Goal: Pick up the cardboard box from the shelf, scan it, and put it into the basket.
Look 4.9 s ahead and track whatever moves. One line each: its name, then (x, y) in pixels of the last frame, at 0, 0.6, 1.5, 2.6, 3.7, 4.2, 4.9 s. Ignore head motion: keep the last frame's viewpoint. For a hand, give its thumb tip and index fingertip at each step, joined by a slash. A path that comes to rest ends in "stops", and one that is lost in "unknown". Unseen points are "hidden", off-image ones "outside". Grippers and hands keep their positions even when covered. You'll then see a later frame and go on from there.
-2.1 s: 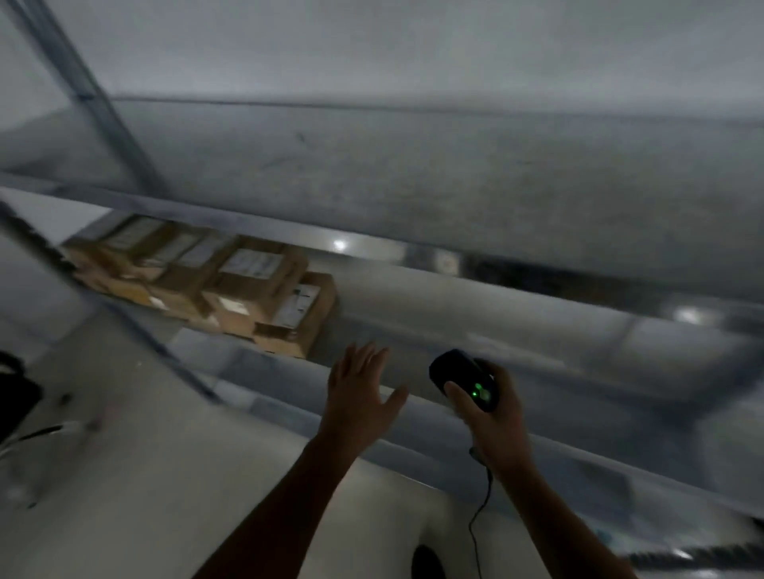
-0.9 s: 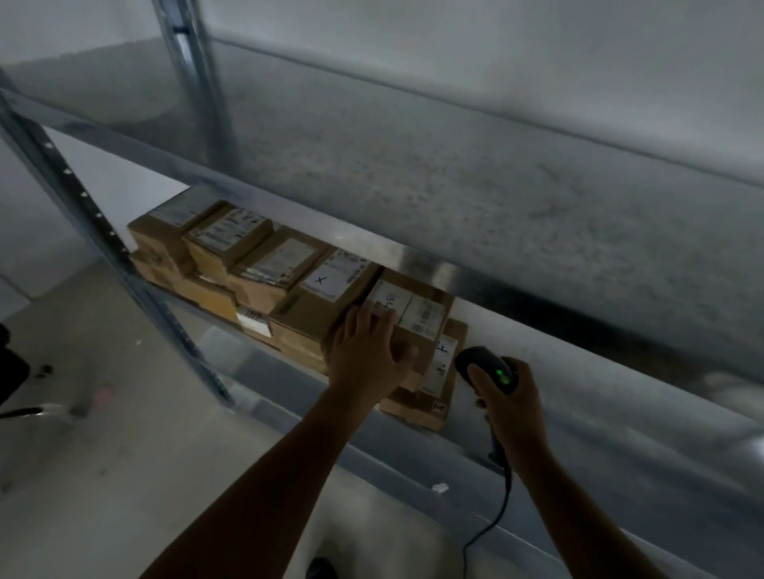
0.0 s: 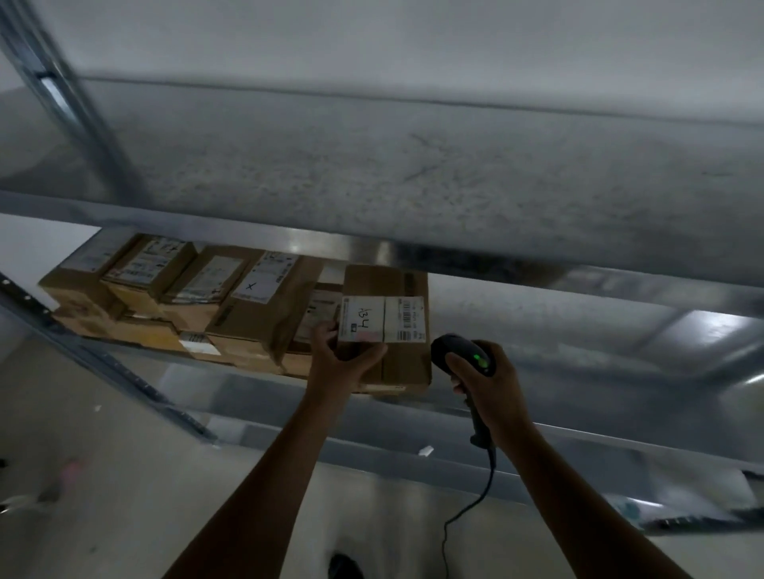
black corded barcode scanner: (463, 358) (580, 428) (569, 482) (726, 559) hidden hidden hidden
cardboard box marked 154: (383, 327) (476, 374) (445, 357) (563, 409) outside hidden hidden
left hand: (383, 350)/(340, 322) (483, 399)/(457, 358) (430, 392)/(413, 332) (567, 449)/(545, 394) unknown
right hand: (450, 360)/(462, 349) (569, 431)/(578, 415) (553, 485)/(568, 459) (714, 560)/(724, 531) unknown

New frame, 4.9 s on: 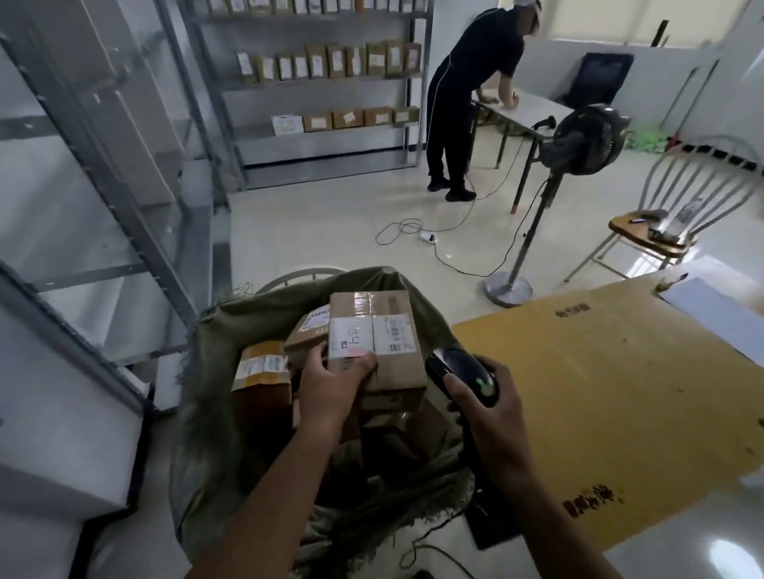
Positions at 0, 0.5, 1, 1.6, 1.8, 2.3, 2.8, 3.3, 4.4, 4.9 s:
black corded barcode scanner: (462, 376) (452, 336) (439, 345) (325, 498) outside hidden hidden hidden hidden hidden
cardboard box marked 154: (375, 346) (392, 325) stops
left hand: (371, 352)/(328, 337) (382, 318)/(347, 306) (382, 353)/(354, 328) outside/(178, 548) outside unknown
right hand: (449, 381)/(467, 359) (446, 336)/(454, 328) (430, 348)/(436, 335) (307, 532)/(317, 475) outside unknown

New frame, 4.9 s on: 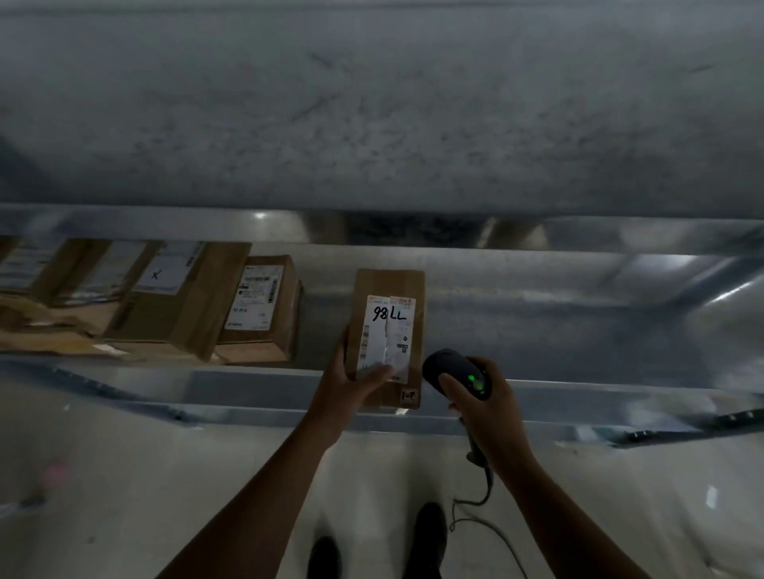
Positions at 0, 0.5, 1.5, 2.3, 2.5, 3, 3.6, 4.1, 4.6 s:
black corded barcode scanner: (456, 375) (420, 449) outside outside outside outside outside hidden hidden
cardboard box marked 98LL: (387, 338) (357, 379) (459, 432) (541, 457) (643, 488) outside outside outside outside
left hand: (393, 370)/(367, 332) (345, 421)/(326, 360) (443, 501)/(429, 389) (531, 511)/(530, 423) (643, 555)/(633, 445) outside outside outside outside
right hand: (443, 381)/(459, 363) (401, 455)/(425, 432) outside/(541, 555) outside outside outside outside unknown

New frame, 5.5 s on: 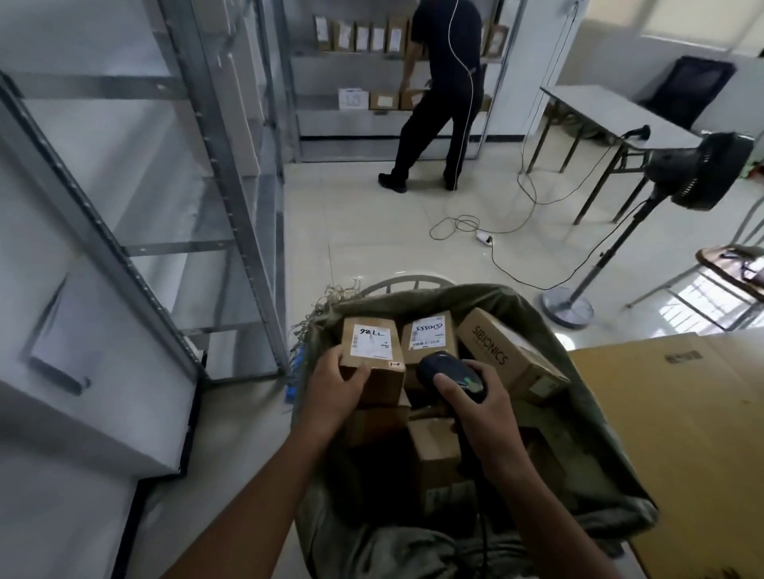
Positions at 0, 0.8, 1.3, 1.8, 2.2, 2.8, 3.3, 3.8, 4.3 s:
black corded barcode scanner: (451, 377) (447, 504) outside hidden hidden hidden hidden hidden hidden
left hand: (367, 360)/(351, 345) (388, 548)/(333, 500) outside unknown
right hand: (438, 379)/(455, 363) (436, 525)/(435, 479) outside unknown

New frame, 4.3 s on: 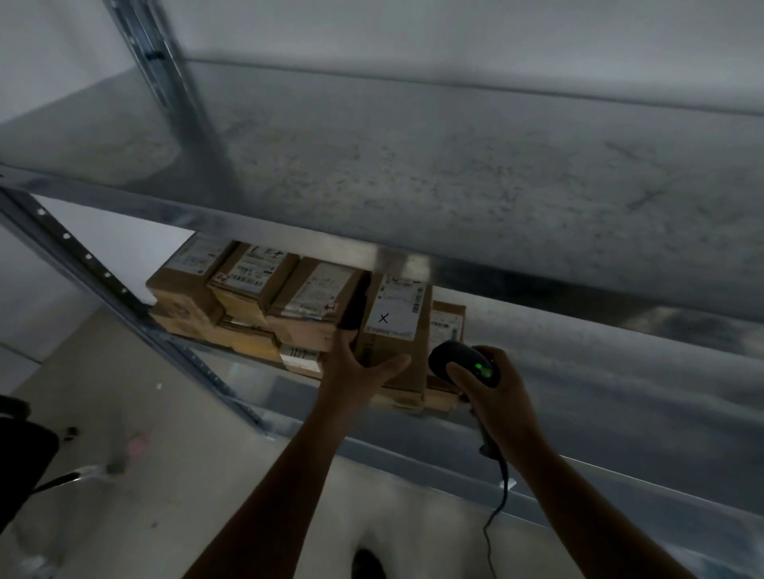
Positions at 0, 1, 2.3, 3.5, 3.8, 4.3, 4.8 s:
black corded barcode scanner: (464, 365) outside (763, 565) outside outside hidden hidden
long cardboard box marked X: (395, 334) (643, 430) (576, 442) outside outside hidden hidden
left hand: (406, 361)/(364, 324) (694, 522)/(628, 423) (595, 530)/(541, 425) outside outside unknown
right hand: (452, 372)/(465, 355) outside (745, 563)/(763, 542) outside outside unknown

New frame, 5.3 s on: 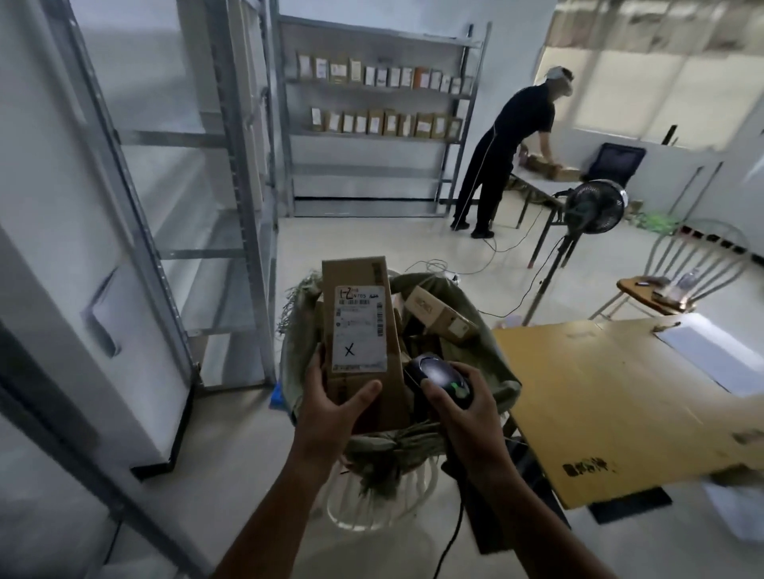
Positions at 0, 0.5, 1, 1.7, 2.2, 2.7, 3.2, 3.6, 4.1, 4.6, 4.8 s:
black corded barcode scanner: (439, 380) (450, 331) (448, 318) (445, 318) (437, 346) (330, 519) outside hidden hidden hidden hidden
long cardboard box marked X: (362, 341) (390, 299) (395, 296) (391, 303) (392, 309) (392, 309) hidden hidden hidden hidden hidden
left hand: (378, 386)/(333, 345) (407, 324)/(364, 295) (411, 311)/(373, 293) (398, 326)/(373, 314) (387, 367)/(354, 348) outside unknown
right hand: (424, 388)/(441, 368) (440, 327)/(452, 323) (441, 313)/(449, 311) (439, 318)/(445, 310) (429, 351)/(435, 332) (316, 552)/(321, 489) outside unknown

